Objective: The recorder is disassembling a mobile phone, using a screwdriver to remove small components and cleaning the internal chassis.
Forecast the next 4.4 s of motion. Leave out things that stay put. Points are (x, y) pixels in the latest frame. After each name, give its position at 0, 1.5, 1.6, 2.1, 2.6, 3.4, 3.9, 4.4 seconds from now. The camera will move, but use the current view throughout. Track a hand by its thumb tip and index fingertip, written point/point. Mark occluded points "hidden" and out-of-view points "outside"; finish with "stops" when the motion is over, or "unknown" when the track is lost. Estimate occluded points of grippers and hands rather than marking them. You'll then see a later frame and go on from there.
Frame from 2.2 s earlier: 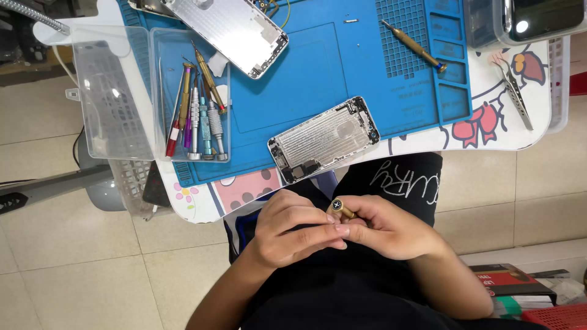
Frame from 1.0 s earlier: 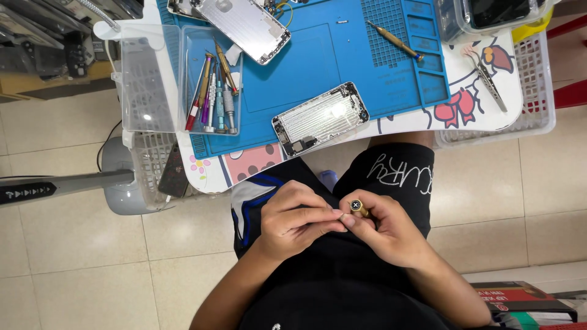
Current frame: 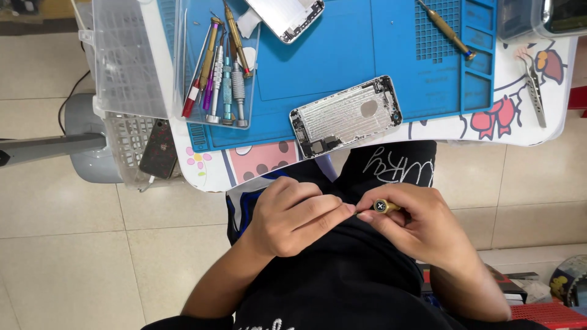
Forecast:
silver phone chassis with ribbed interior: (346, 117) (346, 117) (346, 117) (331, 129) (346, 122) (352, 124) stops
gold screwdriver with black band: (387, 207) (339, 111) (339, 113) (340, 118) (421, 103) (428, 99) (416, 100) (412, 100)
left hand: (347, 213)/(350, 204) (320, 115)/(317, 96) (320, 111)/(319, 96) (320, 111)/(319, 95) (327, 109)/(324, 96) (325, 104)/(328, 96) (332, 105)/(332, 99) (333, 108)/(333, 101)
right hand: (366, 216)/(366, 207) (339, 109)/(337, 101) (338, 112)/(337, 103) (340, 113)/(338, 109) (391, 101)/(397, 97) (400, 96)/(406, 98) (395, 96)/(402, 98) (392, 96)/(401, 97)

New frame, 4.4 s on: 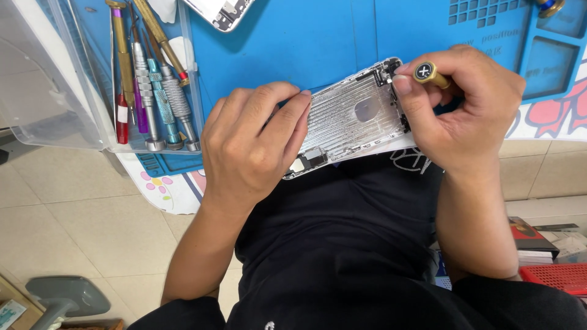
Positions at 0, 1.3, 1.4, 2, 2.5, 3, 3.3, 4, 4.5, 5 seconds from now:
gold screwdriver with black band: (433, 77) outside outside (496, 8) (488, 4) (484, 6) (435, 76) (403, 113) (405, 109) (404, 116)
left hand: (306, 102)/(304, 94) (295, 147)/(301, 122) (295, 146)/(300, 121) (293, 142)/(297, 118) (293, 138)/(295, 115) (293, 129)/(294, 116) (311, 129)/(290, 106) (322, 141)/(307, 120) (319, 134)/(307, 124) (315, 133)/(307, 122)
right hand: (402, 69)/(415, 72) (425, 6)/outside (426, 7)/outside outside outside outside (426, 81)/(421, 73) (384, 120)/(383, 107) (386, 116)/(385, 102) (382, 126)/(381, 109)

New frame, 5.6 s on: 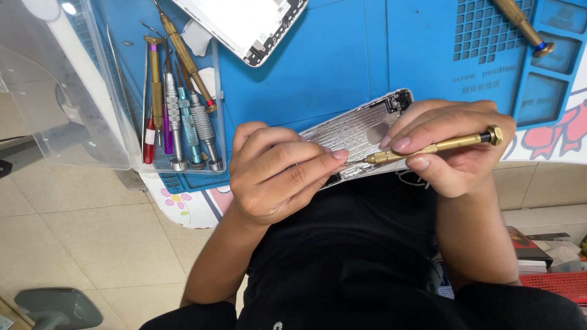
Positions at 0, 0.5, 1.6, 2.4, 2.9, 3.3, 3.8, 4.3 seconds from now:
gold screwdriver with black band: (428, 148) (426, 150) (380, 170) (375, 168) (371, 170) (372, 162) stops
left hand: (348, 164)/(342, 156) (346, 162)/(341, 154) (328, 126)/(327, 117) (321, 129)/(324, 117) (326, 128)/(325, 120) (328, 132)/(326, 125) (324, 132)/(323, 124) (323, 136)/(324, 128)
right hand: (407, 154)/(405, 140) (403, 154)/(403, 139) (370, 154)/(375, 151) (364, 152)/(366, 148) (352, 163)/(373, 165) (362, 156)/(378, 157) (355, 156)/(366, 153) (353, 159)/(369, 157)

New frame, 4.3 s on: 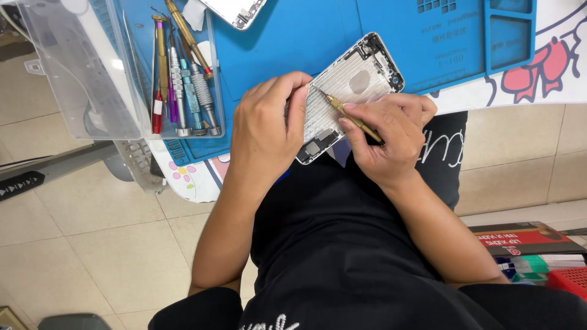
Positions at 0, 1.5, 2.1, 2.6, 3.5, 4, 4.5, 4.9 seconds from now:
silver phone chassis with ribbed interior: (341, 99) (354, 95) (344, 99) (330, 95) (328, 83) stops
gold screwdriver with black band: (350, 116) (354, 140) (355, 129) (456, 45) outside (458, 4) (393, 75) (391, 73)
left hand: (304, 88)/(305, 82) (298, 114)/(299, 91) (292, 107)/(301, 87) (293, 88)/(299, 70) (278, 56)/(279, 35) (286, 69)/(278, 41) (332, 99)/(315, 80) (327, 93)/(315, 81)
right hand: (338, 117)/(350, 108) (341, 140)/(360, 136) (343, 139)/(366, 124) (455, 40)/(465, 33) (448, 8)/outside (464, 18)/(455, 11) (383, 74)/(379, 65) (381, 73)/(377, 65)

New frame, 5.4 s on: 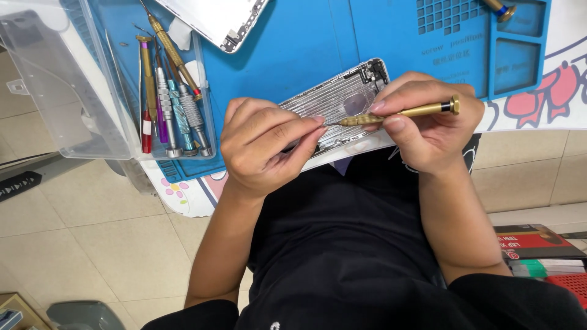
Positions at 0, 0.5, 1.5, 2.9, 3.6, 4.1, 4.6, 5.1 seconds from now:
gold screwdriver with black band: (394, 115) (401, 115) (394, 125) (399, 128) stops
left hand: (327, 126)/(317, 123) (323, 128)/(315, 127) (323, 134)/(316, 129) (328, 141)/(320, 134) (326, 143)/(319, 135) (327, 141)/(321, 134) (327, 143)/(314, 123) (326, 141)/(317, 134)
right hand: (384, 116)/(381, 101) (393, 115)/(389, 102) (386, 127)/(382, 113) (389, 131)/(384, 116) stops

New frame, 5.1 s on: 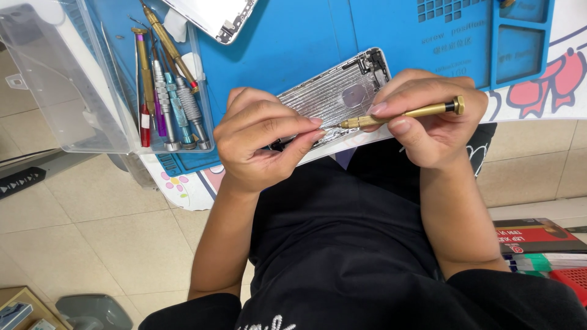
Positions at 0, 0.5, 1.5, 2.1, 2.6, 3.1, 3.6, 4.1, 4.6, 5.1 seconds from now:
silver phone chassis with ribbed interior: (328, 104) (328, 104) (327, 100) (319, 110) (332, 99) (334, 96) (333, 97) (333, 95) stops
gold screwdriver with black band: (397, 116) (395, 115) (383, 128) (359, 133) (359, 136) (362, 134) (360, 135) (360, 134) (355, 134) (352, 138)
left hand: (324, 131)/(314, 124) (323, 131)/(313, 123) (318, 153)/(278, 92) (316, 200)/(285, 99) (329, 188)/(293, 97) (327, 177)/(296, 99) (327, 177)/(294, 100) (328, 170)/(295, 100) (330, 163)/(297, 98) (331, 164)/(297, 98)
right hand: (388, 118)/(384, 103) (386, 118)/(382, 102) (375, 119)/(382, 108) (348, 125)/(355, 114) (346, 130)/(352, 119) (349, 131)/(354, 119) (348, 129)/(351, 119) (348, 128)/(353, 118) (338, 140)/(350, 119) (332, 140)/(345, 126)

